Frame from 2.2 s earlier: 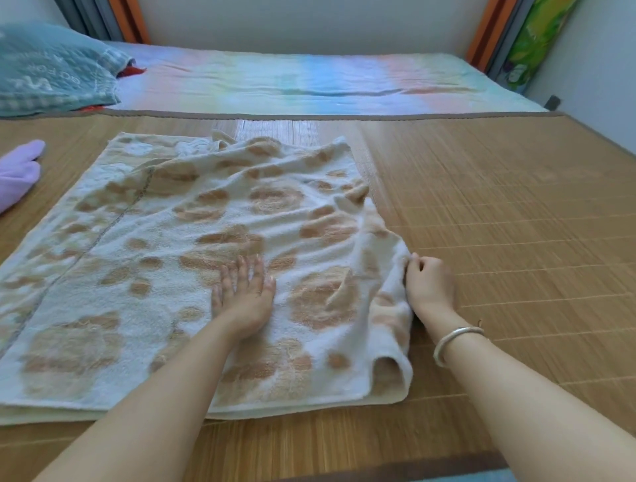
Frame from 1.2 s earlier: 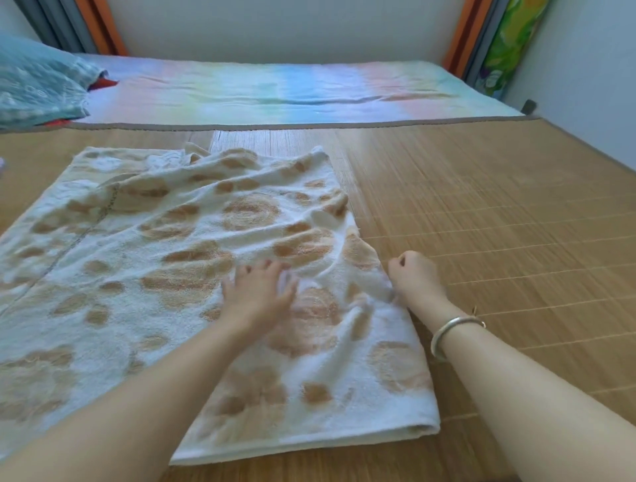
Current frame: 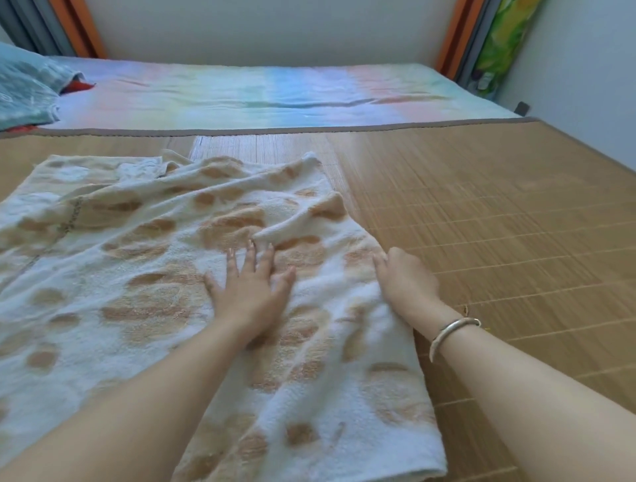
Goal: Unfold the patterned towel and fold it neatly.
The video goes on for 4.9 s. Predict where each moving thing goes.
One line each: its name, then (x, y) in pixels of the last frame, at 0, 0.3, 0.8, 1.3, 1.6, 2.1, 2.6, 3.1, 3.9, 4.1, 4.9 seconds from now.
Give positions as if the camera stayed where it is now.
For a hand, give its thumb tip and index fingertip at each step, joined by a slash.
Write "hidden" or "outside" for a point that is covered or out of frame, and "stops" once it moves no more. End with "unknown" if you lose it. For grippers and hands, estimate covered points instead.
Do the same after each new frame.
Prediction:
white towel with brown pattern: (189, 303) (191, 307) (169, 321) (150, 316) (148, 314) (185, 339) (200, 347) (225, 335) (228, 372) (209, 342) (289, 265)
left hand: (292, 266)/(271, 237) (301, 276)/(278, 242) (355, 378)/(313, 308) (71, 377)/(5, 355) (76, 373)/(23, 336) (55, 343)/(57, 304) (156, 350)/(117, 319) (154, 337)/(155, 284) (240, 306)/(249, 282) (308, 255)/(319, 240) (289, 184)/(291, 184)
right hand: (380, 248)/(390, 263) (384, 268)/(411, 252) (410, 321)/(397, 282) (166, 297)/(165, 269) (159, 286)/(174, 252) (171, 331)/(208, 327) (239, 283)/(237, 258) (293, 268)/(313, 248) (361, 303)/(376, 292) (376, 238)/(375, 254) (400, 178)/(394, 183)

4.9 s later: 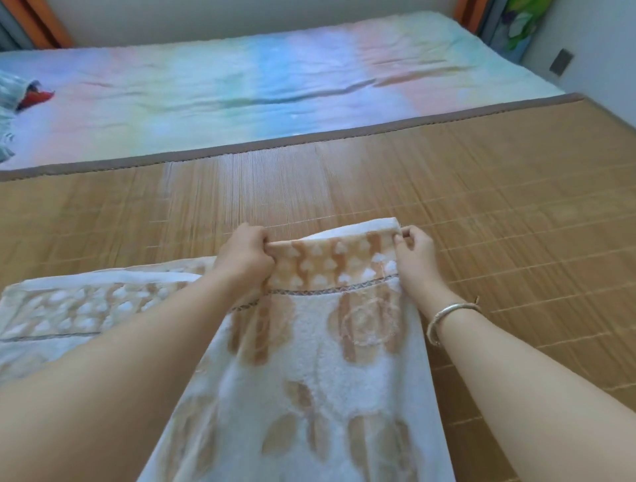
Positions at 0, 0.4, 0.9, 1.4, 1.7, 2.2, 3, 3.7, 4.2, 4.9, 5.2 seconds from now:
white towel with brown pattern: (263, 368) (286, 376) (302, 409) (322, 378) (302, 417) outside outside outside outside (244, 387) (247, 373)
left hand: (262, 254)/(263, 259) (302, 276)/(314, 257) (376, 297)/(382, 274) (384, 265)/(381, 237) (340, 309)/(341, 302) outside outside outside outside (216, 327)/(199, 292) (217, 312)/(203, 280)
right hand: (399, 235)/(391, 242) (380, 250)/(391, 267) (400, 336)/(382, 355) (416, 276)/(400, 286) (466, 367)/(433, 376) outside outside outside outside (292, 299)/(303, 265) (302, 287)/(303, 262)

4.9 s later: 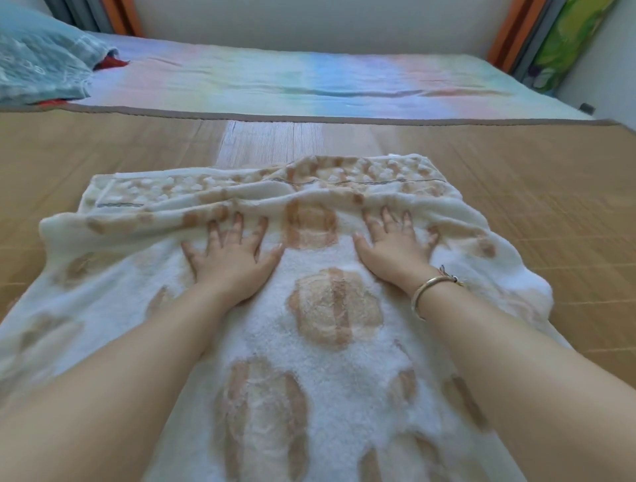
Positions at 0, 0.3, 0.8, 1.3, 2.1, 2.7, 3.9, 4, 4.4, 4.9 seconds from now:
white towel with brown pattern: (293, 318) (297, 304) (275, 400) (261, 450) (265, 459) outside outside outside (307, 362) (312, 370)
left hand: (279, 244)/(262, 214) (280, 233)/(266, 206) outside outside outside/(357, 442) outside outside (73, 396)/outside (194, 206)/(189, 217) (253, 258)/(268, 229)
right hand: (357, 232)/(366, 206) (369, 219)/(369, 202) outside (500, 458)/(430, 448) outside outside outside outside/(623, 438) (459, 232)/(448, 229) (461, 267)/(477, 238)

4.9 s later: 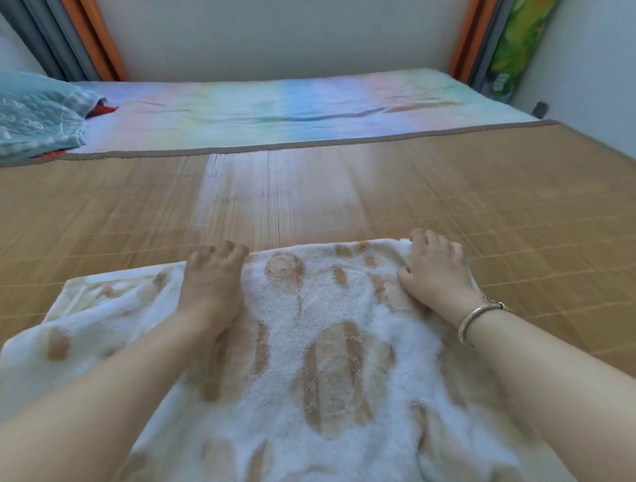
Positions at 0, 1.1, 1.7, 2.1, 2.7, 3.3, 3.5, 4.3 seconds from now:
white towel with brown pattern: (288, 358) (284, 362) (269, 387) (256, 397) (238, 400) (155, 380) (116, 392) (210, 399)
left hand: (233, 272)/(244, 248) (355, 318)/(342, 287) (294, 463)/(367, 401) outside/(294, 417) outside outside outside outside
right hand: (403, 263)/(415, 238) (487, 310)/(500, 309) (586, 357)/(591, 362) (495, 405)/(481, 352) (87, 377)/(89, 367) (50, 284)/(46, 294) (43, 278)/(18, 280) (99, 448)/(121, 375)

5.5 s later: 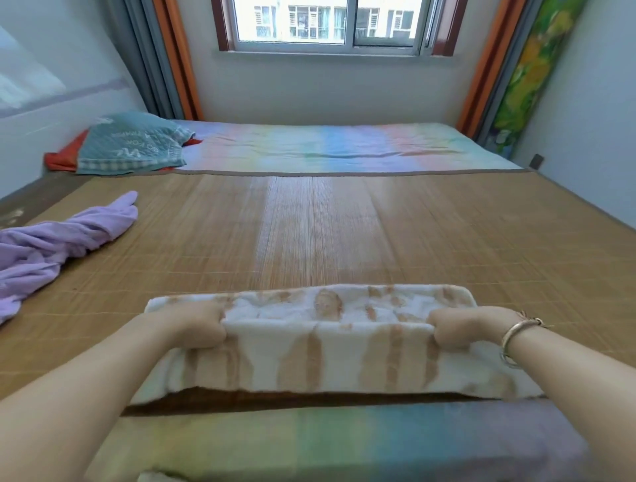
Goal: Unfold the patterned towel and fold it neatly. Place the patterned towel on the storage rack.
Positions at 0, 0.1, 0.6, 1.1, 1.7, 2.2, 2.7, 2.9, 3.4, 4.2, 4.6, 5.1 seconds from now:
white towel with brown pattern: (323, 343) (322, 356) (301, 347) (294, 346) (300, 349) (321, 337) (367, 348) (315, 339) (311, 334) (307, 343) (206, 329) outside
left hand: (214, 329)/(216, 334) (213, 335)/(210, 336) (223, 315)/(217, 312) (350, 301)/(352, 284) (405, 344)/(388, 307) (428, 318)/(414, 307) (383, 290)/(388, 301) (245, 296)/(262, 315) (257, 312)/(238, 320) (251, 325)/(235, 339) (94, 307)/(101, 311) unknown
right hand: (446, 336)/(437, 340) (443, 333)/(438, 340) (410, 296)/(409, 288) (415, 298)/(415, 276) (462, 314)/(487, 319) (480, 288)/(472, 295) (393, 243)/(397, 239) (272, 252)/(284, 250) (291, 286)/(286, 282) (349, 332)/(392, 347) (224, 320)/(254, 330) outside

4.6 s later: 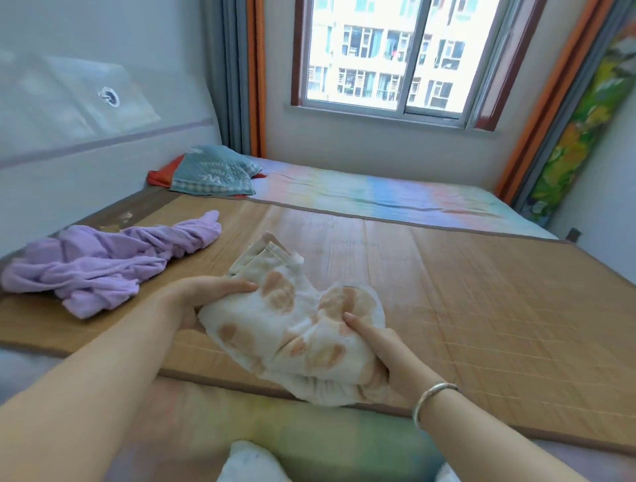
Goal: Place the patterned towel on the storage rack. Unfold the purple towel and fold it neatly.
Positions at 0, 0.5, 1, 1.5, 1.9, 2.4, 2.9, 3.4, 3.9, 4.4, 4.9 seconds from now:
white towel with brown pattern: (303, 328) (6, 265) outside outside outside outside outside hidden hidden hidden hidden
purple towel: (109, 260) (109, 260) (109, 260) (109, 260) (109, 260) (109, 260) (109, 260) (138, 264) (136, 284) (237, 296) (363, 314)
left hand: (262, 290)/(252, 296) outside unknown
right hand: (340, 317)/(349, 332) (41, 206)/(110, 225) outside outside outside outside (129, 273)/(117, 275) (111, 293)/(103, 285) (133, 313)/(127, 307) (298, 269)/(298, 265) (448, 275)/(447, 278)

